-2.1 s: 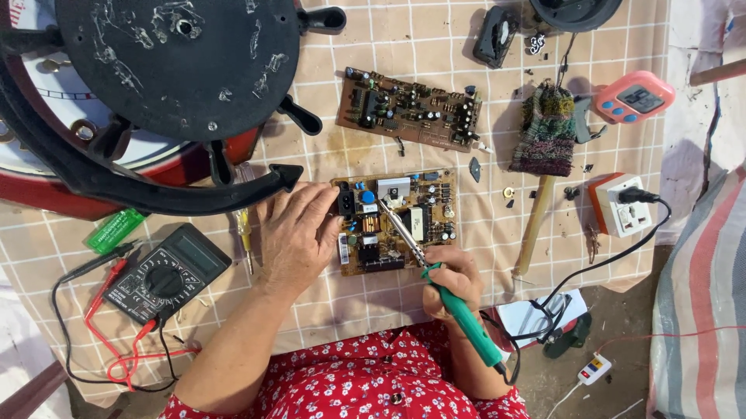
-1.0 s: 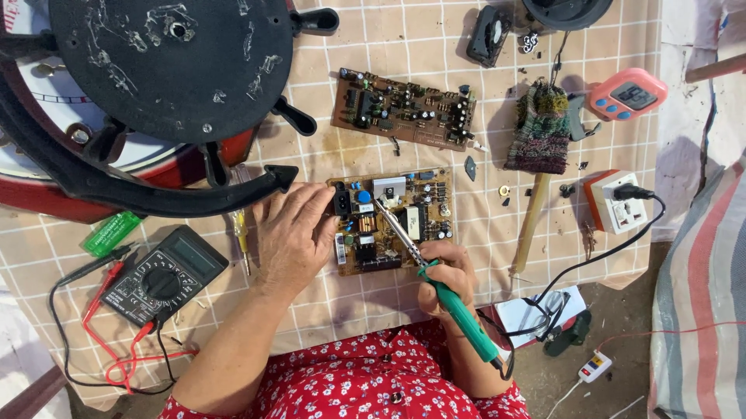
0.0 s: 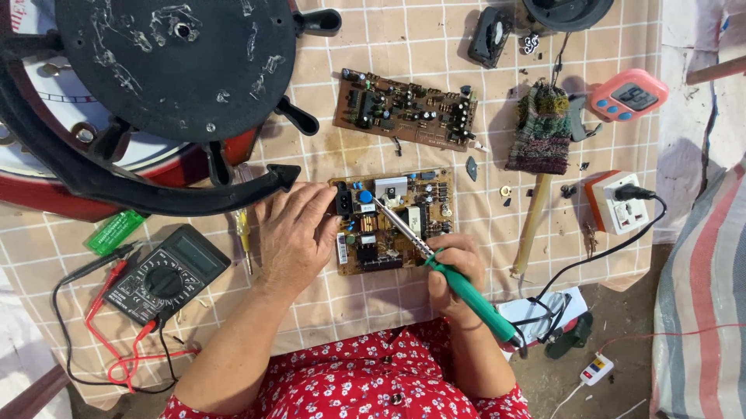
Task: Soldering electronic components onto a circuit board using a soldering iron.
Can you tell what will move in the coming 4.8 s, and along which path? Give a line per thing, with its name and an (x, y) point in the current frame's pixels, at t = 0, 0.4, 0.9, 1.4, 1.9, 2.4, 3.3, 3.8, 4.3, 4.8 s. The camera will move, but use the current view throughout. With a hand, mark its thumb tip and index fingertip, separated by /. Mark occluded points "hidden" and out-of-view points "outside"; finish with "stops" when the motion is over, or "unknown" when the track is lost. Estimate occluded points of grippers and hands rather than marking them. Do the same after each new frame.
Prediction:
green-handled soldering iron: (449, 275) (448, 266) (451, 246) (449, 248) (479, 285) (459, 250) (463, 234) (444, 268) (528, 227) (517, 222)
right hand: (435, 271)/(439, 257) (431, 264)/(433, 253) (439, 246)/(438, 237) (436, 246)/(435, 234) (474, 295)/(449, 263) (451, 245)/(438, 228) (450, 228)/(438, 214) (429, 265)/(427, 253) (537, 219)/(532, 212) (526, 217)/(523, 209)

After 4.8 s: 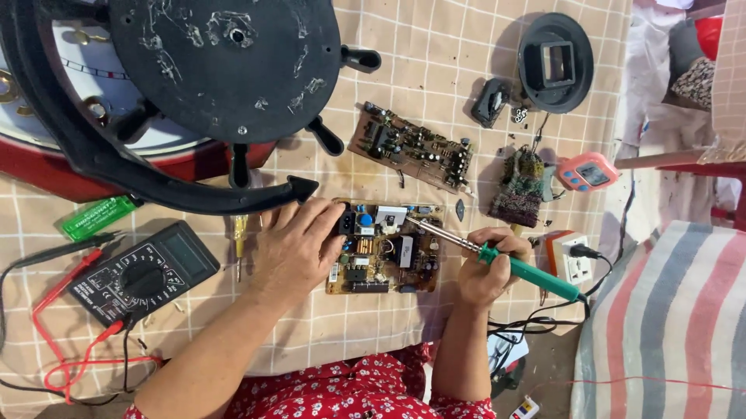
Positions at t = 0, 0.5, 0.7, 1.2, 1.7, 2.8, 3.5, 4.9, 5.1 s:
green-handled soldering iron: (500, 260) (498, 258) (498, 260) (531, 282) (535, 276) (527, 266) stops
right hand: (510, 255)/(505, 249) (507, 254)/(501, 249) (506, 255)/(498, 251) (545, 277)/(535, 273) (549, 273)/(538, 267) (534, 263)/(529, 249) (532, 260)/(521, 251) (535, 267)/(522, 257) (535, 267)/(521, 258)

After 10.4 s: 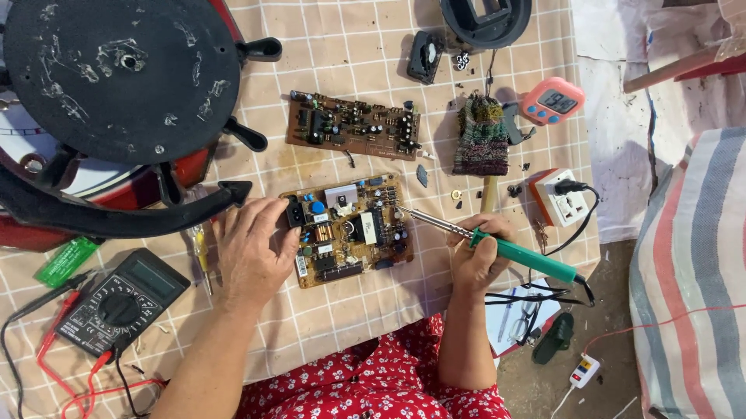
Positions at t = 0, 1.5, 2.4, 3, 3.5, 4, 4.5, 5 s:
green-handled soldering iron: (493, 244) (483, 241) (499, 236) (497, 242) (497, 241) (508, 247) (512, 248) (504, 248)
right hand: (496, 238)/(486, 232) (481, 241)/(475, 229) (508, 230)/(494, 226) (503, 239)/(491, 233) (502, 237)/(492, 231) (513, 241)/(501, 236) (520, 240)/(506, 238) (509, 240)/(497, 238)

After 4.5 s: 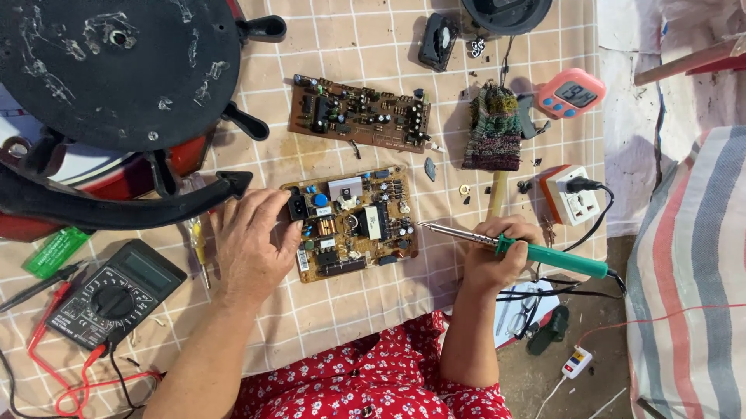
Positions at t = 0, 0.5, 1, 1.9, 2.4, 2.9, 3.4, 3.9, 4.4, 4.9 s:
green-handled soldering iron: (521, 249) (513, 249) (506, 250) (504, 255) (503, 256) (525, 265) (511, 257) (509, 259) (515, 251) (514, 261)
left hand: (299, 218)/(289, 191) (299, 218)/(288, 192) (299, 218)/(289, 192) (301, 218)/(289, 192) (301, 219)/(289, 193) (301, 219)/(290, 192) (300, 219)/(290, 193) (273, 257)/(268, 226) outside (316, 329)/(311, 319)
right hand: (530, 241)/(515, 238) (519, 241)/(506, 238) (512, 246)/(500, 241) (506, 254)/(495, 245) (506, 258)/(494, 247) (531, 262)/(515, 255) (520, 251)/(505, 247) (509, 254)/(502, 248) (516, 247)/(506, 237) (509, 255)/(499, 245)

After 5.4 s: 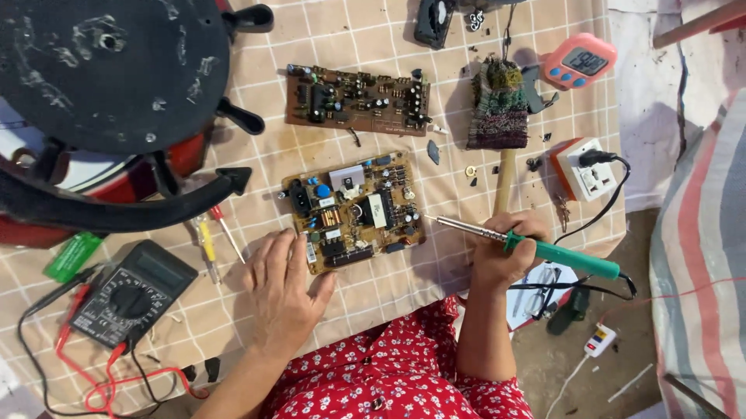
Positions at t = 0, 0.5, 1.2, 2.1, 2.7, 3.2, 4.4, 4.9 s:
green-handled soldering iron: (530, 246) (510, 266) (504, 270) (504, 266) (519, 266) (513, 261) (515, 264) (516, 267)
right hand: (529, 239)/(515, 232) (508, 262)/(500, 254) (502, 271)/(497, 259) (496, 266)/(483, 256) (511, 261)/(496, 256) (507, 257)/(492, 249) (506, 259)/(491, 254) (508, 262)/(492, 257)

